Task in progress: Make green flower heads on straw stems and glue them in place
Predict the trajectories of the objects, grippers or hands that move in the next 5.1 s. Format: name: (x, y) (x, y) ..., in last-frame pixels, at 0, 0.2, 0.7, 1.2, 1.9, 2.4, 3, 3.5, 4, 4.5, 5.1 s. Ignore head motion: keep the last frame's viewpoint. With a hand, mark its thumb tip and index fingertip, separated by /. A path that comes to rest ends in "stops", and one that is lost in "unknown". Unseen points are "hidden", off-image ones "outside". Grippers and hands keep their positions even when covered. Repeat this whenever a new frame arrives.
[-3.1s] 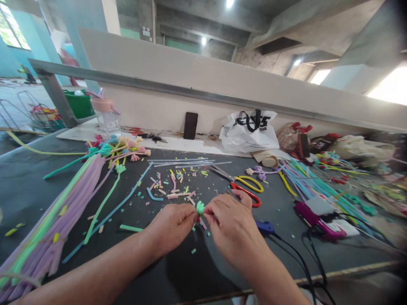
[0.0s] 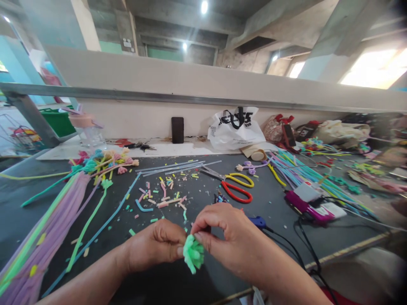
green pipe-cleaner flower with stem: (193, 253) (189, 238) (182, 207) (184, 209) (188, 213) (188, 215) (190, 212) (192, 214) (190, 215) (191, 218) (191, 231)
left hand: (192, 254)/(175, 267) (185, 242)/(183, 255) (175, 213)/(180, 218) (181, 212)/(182, 226) (191, 217)/(186, 231) (189, 225)/(180, 236) (186, 224)/(178, 235) (186, 224)/(180, 238) (189, 219)/(186, 235) (185, 222)/(185, 235) (187, 239)/(188, 254)
right hand: (201, 232)/(194, 241) (202, 219)/(196, 226) (207, 204)/(199, 207) (203, 215)/(193, 200) (195, 218)/(185, 202) (194, 218)/(183, 211) (190, 216)/(185, 211) (191, 217)/(183, 213) (195, 219)/(183, 211) (196, 230)/(182, 206) (196, 244)/(181, 220)

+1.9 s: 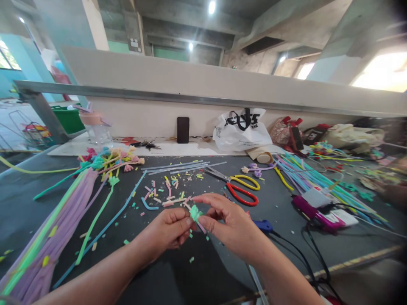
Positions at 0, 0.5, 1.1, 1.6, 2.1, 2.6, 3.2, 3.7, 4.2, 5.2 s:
green pipe-cleaner flower with stem: (195, 213) (195, 216) (197, 213) (199, 215) (197, 216) (198, 220) (199, 232) (198, 227) (194, 215) (197, 219)
left hand: (198, 218)/(192, 231) (196, 226)/(186, 237) (192, 225)/(185, 236) (193, 225)/(186, 238) (196, 220)/(192, 236) (193, 223)/(192, 236) (195, 241)/(195, 255) (192, 231)/(193, 244) (191, 219)/(193, 232) (194, 222)/(195, 237)
right hand: (202, 219)/(192, 203) (201, 219)/(190, 212) (196, 217)/(191, 211) (198, 218)/(190, 214) (201, 220)/(190, 211) (203, 231)/(190, 207) (204, 246)/(189, 221) (203, 239)/(188, 218) (207, 219)/(203, 223) (207, 221)/(202, 233)

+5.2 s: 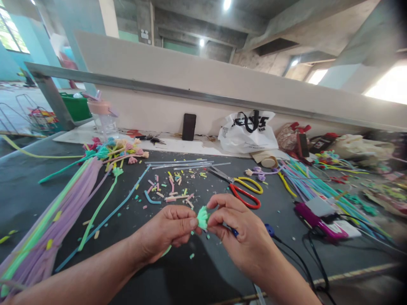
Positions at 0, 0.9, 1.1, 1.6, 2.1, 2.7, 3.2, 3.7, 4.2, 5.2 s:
green pipe-cleaner flower with stem: (203, 218) (200, 221) (200, 219) (197, 220) (191, 196) (201, 214) (202, 215) (202, 216) (202, 216) (209, 211)
left hand: (200, 220)/(199, 234) (198, 223)/(191, 235) (199, 223)/(194, 238) (196, 224)/(192, 236) (190, 200)/(192, 210) (199, 215)/(195, 228) (200, 219)/(196, 232) (195, 226)/(190, 235) (198, 225)/(192, 239) (203, 215)/(200, 233)
right hand: (213, 220)/(208, 232) (207, 232)/(209, 224) (211, 228)/(210, 227) (216, 225)/(215, 212) (219, 207)/(215, 198) (206, 221)/(197, 207) (209, 219)/(196, 210) (207, 220)/(196, 213) (207, 224)/(195, 209) (218, 228)/(213, 195)

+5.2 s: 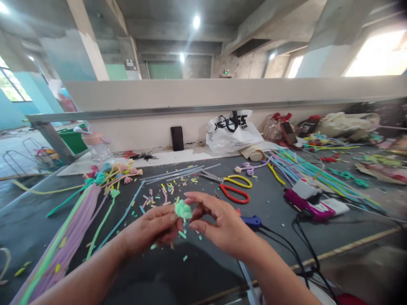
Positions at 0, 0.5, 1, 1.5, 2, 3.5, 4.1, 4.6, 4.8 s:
green pipe-cleaner flower with stem: (183, 211) (187, 220) (123, 156) (75, 131) (172, 186) (187, 213) (183, 211) (185, 214) (185, 214)
left hand: (177, 215)/(178, 231) (176, 221)/(185, 221) (127, 161)/(134, 168) (79, 133)/(95, 141) (172, 193)/(172, 203) (181, 224)/(186, 222) (178, 208)/(179, 215) (181, 212)/(183, 212) (180, 213)/(186, 221)
right hand: (193, 224)/(185, 197) (192, 233)/(183, 201) (189, 222)/(181, 203) (147, 263)/(123, 242) (169, 208)/(174, 187) (184, 213)/(185, 209) (190, 207)/(184, 208) (187, 213)/(185, 212) (188, 213)/(186, 212)

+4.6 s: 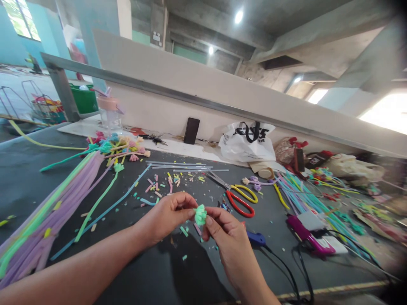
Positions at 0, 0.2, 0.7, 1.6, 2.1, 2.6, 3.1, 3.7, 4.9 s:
green pipe-cleaner flower with stem: (200, 215) (201, 215) (200, 220) (203, 242) (203, 243) (201, 238) (202, 226) (202, 227) (203, 247)
left hand: (198, 212)/(198, 212) (196, 213)/(200, 222) (198, 220)/(195, 230) (206, 242)/(194, 254) (187, 235)/(187, 247) (184, 232)/(185, 241) (184, 222)/(188, 229) (181, 224)/(186, 232) (196, 238)/(183, 252)
right hand: (204, 215)/(200, 212) (206, 216)/(201, 212) (207, 217)/(203, 216) (217, 227)/(209, 224) (214, 230)/(206, 230) (211, 230)/(203, 230) (214, 226)/(206, 228) (209, 228)/(205, 229) (213, 232)/(208, 232)

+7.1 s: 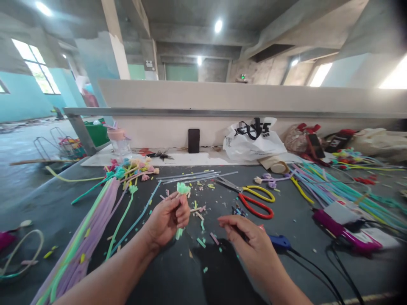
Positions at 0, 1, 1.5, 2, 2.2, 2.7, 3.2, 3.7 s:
green pipe-cleaner flower with stem: (182, 190) (216, 231) (216, 234) (217, 231) (217, 230) (216, 234) (216, 235) (209, 226)
left hand: (185, 197)/(183, 205) (203, 235)/(204, 243) (198, 235)/(204, 242) (209, 239)/(208, 245) (213, 238)/(208, 247) (212, 233)/(209, 249) (214, 237)/(212, 251) (208, 225)/(205, 239)
right hand: (227, 225)/(218, 222) (223, 229)/(224, 231) (224, 230)/(225, 241) (220, 233)/(223, 237) (221, 233)/(223, 238) (220, 234)/(221, 239) (220, 235)/(222, 241) (252, 211)/(250, 219)

